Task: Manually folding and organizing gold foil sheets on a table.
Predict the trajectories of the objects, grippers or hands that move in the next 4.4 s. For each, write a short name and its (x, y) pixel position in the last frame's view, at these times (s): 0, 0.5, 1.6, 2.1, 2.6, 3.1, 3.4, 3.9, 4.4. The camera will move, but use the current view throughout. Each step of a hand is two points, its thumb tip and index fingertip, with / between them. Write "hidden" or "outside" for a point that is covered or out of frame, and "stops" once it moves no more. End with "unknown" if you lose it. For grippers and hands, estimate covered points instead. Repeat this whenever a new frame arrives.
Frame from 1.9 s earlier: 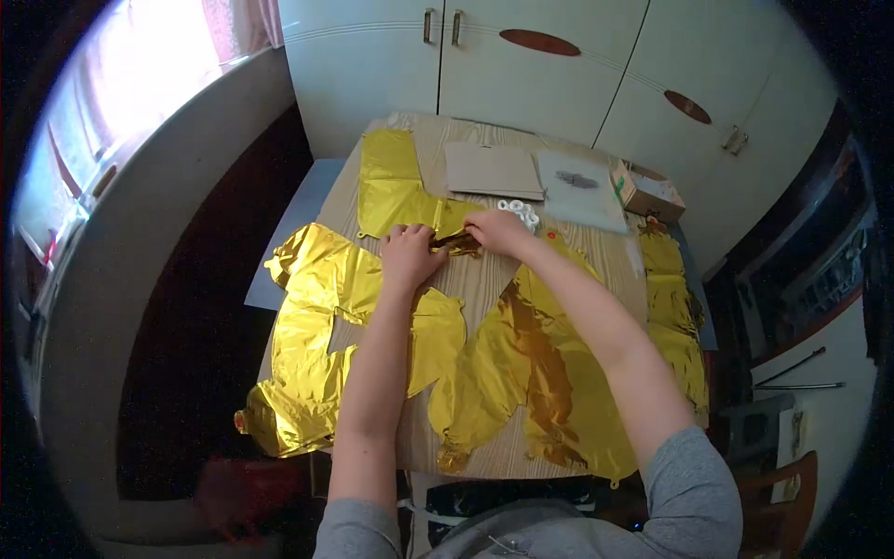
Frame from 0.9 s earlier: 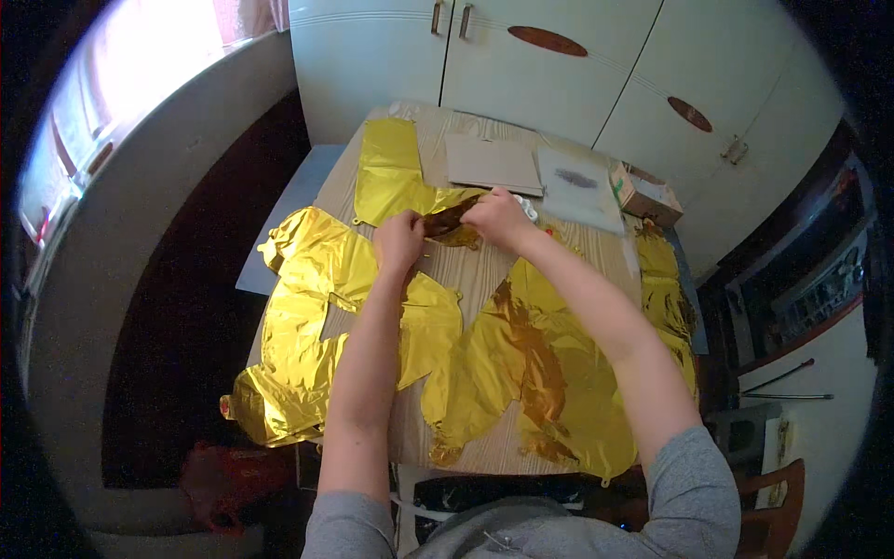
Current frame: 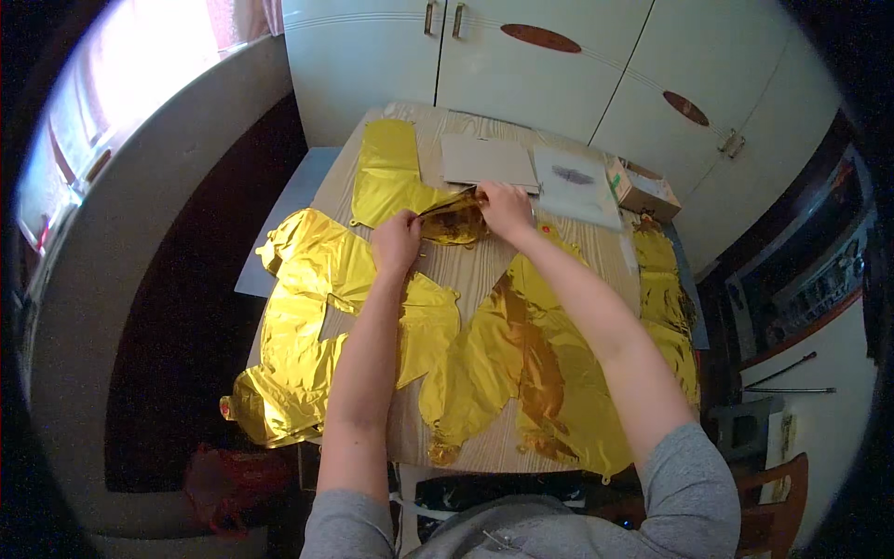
gold foil L-shaped balloon: (397, 190) (397, 190) (400, 164) (391, 140) (382, 82) (380, 47) (367, 69) (523, 141) (601, 419)
left hand: (415, 220)/(411, 217) (413, 215)/(406, 217) (367, 143)/(362, 144) (351, 100)/(348, 104) (360, 39)/(358, 39) outside outside (517, 36)/(492, 31) (603, 489)/(611, 482)
right hand: (481, 202)/(479, 195) (472, 200)/(477, 176) (420, 247)/(429, 220) unknown

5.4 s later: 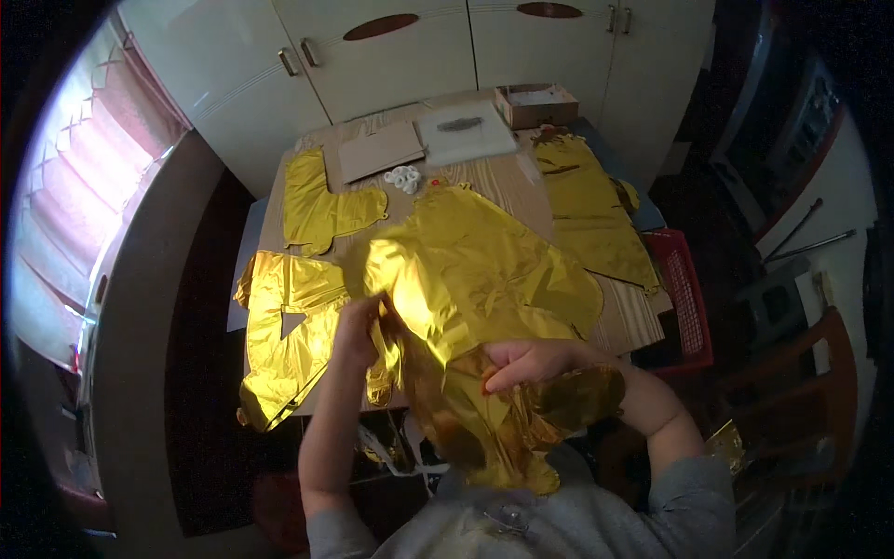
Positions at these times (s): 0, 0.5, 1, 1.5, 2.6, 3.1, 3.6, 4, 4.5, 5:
gold foil L-shaped balloon: (454, 363) (494, 295) (493, 294) (488, 304) (487, 312) (488, 315) (493, 316) (490, 317) stops
left hand: (380, 290)/(389, 297) (418, 198)/(421, 193) (425, 201)/(424, 192) (458, 261)/(454, 229) (464, 298)/(468, 265) (461, 297)/(468, 266) (459, 299)/(466, 267) (458, 300)/(466, 267) (460, 296)/(467, 267) (478, 279)/(483, 246)
right hand: (491, 391)/(462, 383) (556, 327)/(539, 322) (549, 305)/(541, 294) (540, 305)/(531, 300) (548, 303)/(542, 299) (549, 304)/(541, 301) (552, 312)/(546, 304) (511, 306)/(504, 294) (499, 308)/(489, 291) (497, 307)/(488, 293)

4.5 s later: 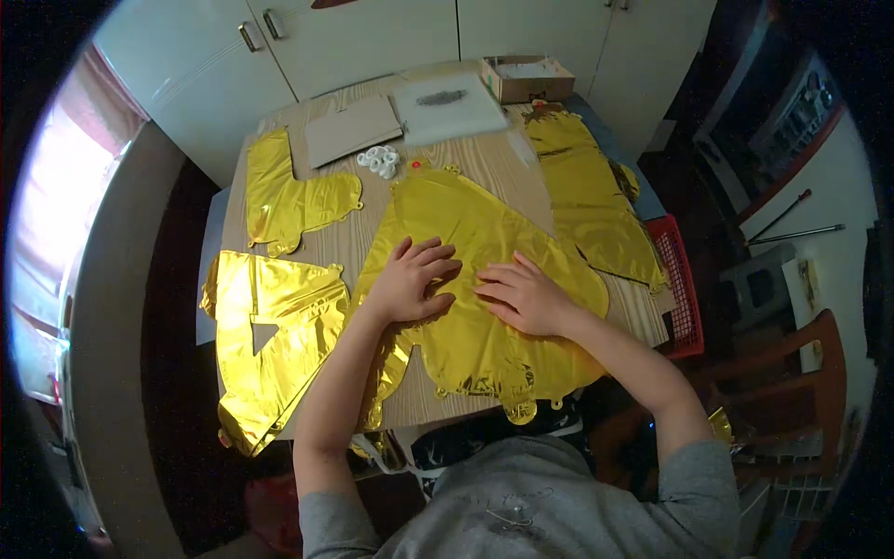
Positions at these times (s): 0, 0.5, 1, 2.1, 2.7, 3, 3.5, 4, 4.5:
left hand: (449, 298)/(455, 264) (468, 277)/(472, 238) (470, 284)/(472, 236) (472, 287)/(464, 247) (470, 285)/(464, 239) (473, 283)/(465, 230) (478, 278)/(485, 266) (481, 265)/(482, 236) (484, 276)/(477, 219)
right hand: (492, 309)/(481, 291) (491, 309)/(480, 292) (506, 238)/(512, 223) (506, 279)/(492, 267) (494, 285)/(480, 239) (496, 287)/(476, 224) (497, 288)/(474, 221) (494, 288)/(470, 208) (496, 291)/(470, 206)

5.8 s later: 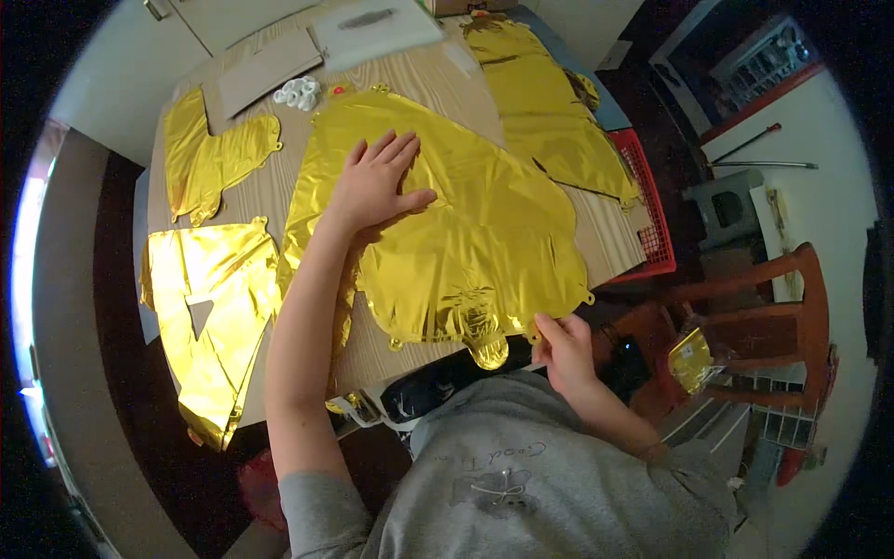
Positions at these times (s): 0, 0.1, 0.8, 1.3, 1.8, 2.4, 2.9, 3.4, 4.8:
gold foil L-shaped balloon: (450, 252) (447, 254) (444, 252) (418, 261) (422, 263) (420, 264) (420, 264) (420, 264) (420, 277)
right hand: (538, 317)/(531, 323) (531, 322)/(531, 316) (542, 292)/(542, 272) (479, 325)/(471, 293) (518, 287)/(509, 248) (490, 306)/(478, 270) (487, 303)/(473, 274) (488, 317)/(474, 276) (489, 326)/(459, 258)

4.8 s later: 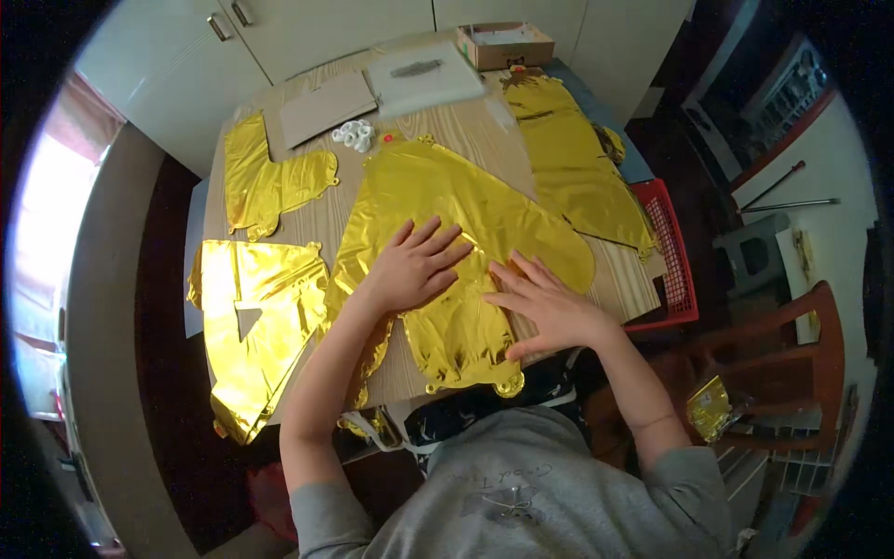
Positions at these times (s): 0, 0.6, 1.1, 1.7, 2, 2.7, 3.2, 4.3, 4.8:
gold foil L-shaped balloon: (454, 310) (460, 315) (464, 319) stops
right hand: (512, 358)/(490, 296) (511, 359)/(489, 304) (512, 360)/(486, 307) (512, 359)/(487, 308) (521, 371)/(500, 325) (529, 364)/(524, 362) (529, 362)/(523, 351) (538, 279)/(552, 235) (574, 269)/(583, 231)

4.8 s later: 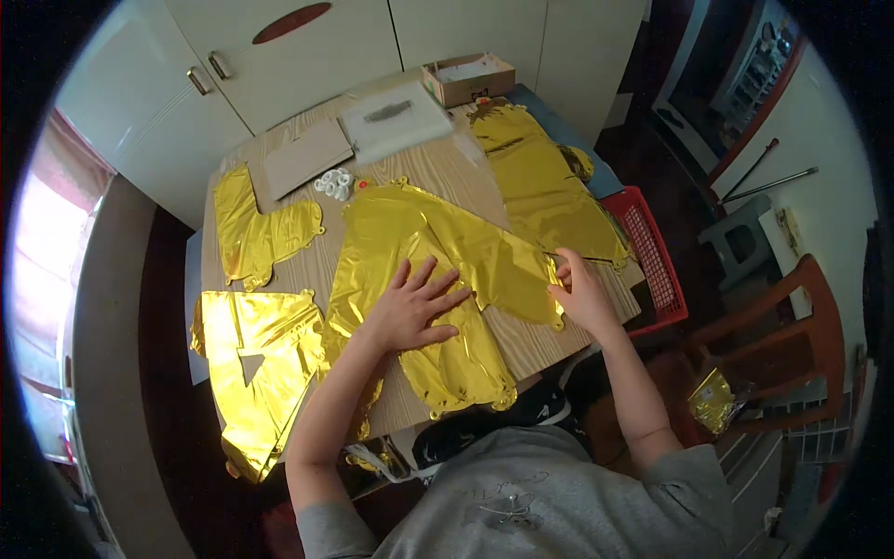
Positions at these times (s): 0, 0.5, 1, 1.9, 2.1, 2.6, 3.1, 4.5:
left hand: (455, 332)/(466, 288) (451, 330)/(461, 284) (452, 329)/(460, 280) (416, 267)/(401, 233) (419, 270)/(405, 232) (423, 275)/(407, 234) (429, 227)/(408, 214) (427, 217)/(417, 209)
right hand: (553, 289)/(557, 252) (545, 295)/(562, 251) (558, 273)/(565, 269) (452, 303)/(451, 287) (471, 280)/(464, 256) (466, 295)/(459, 268) (466, 297)/(460, 269) (467, 311)/(460, 269)

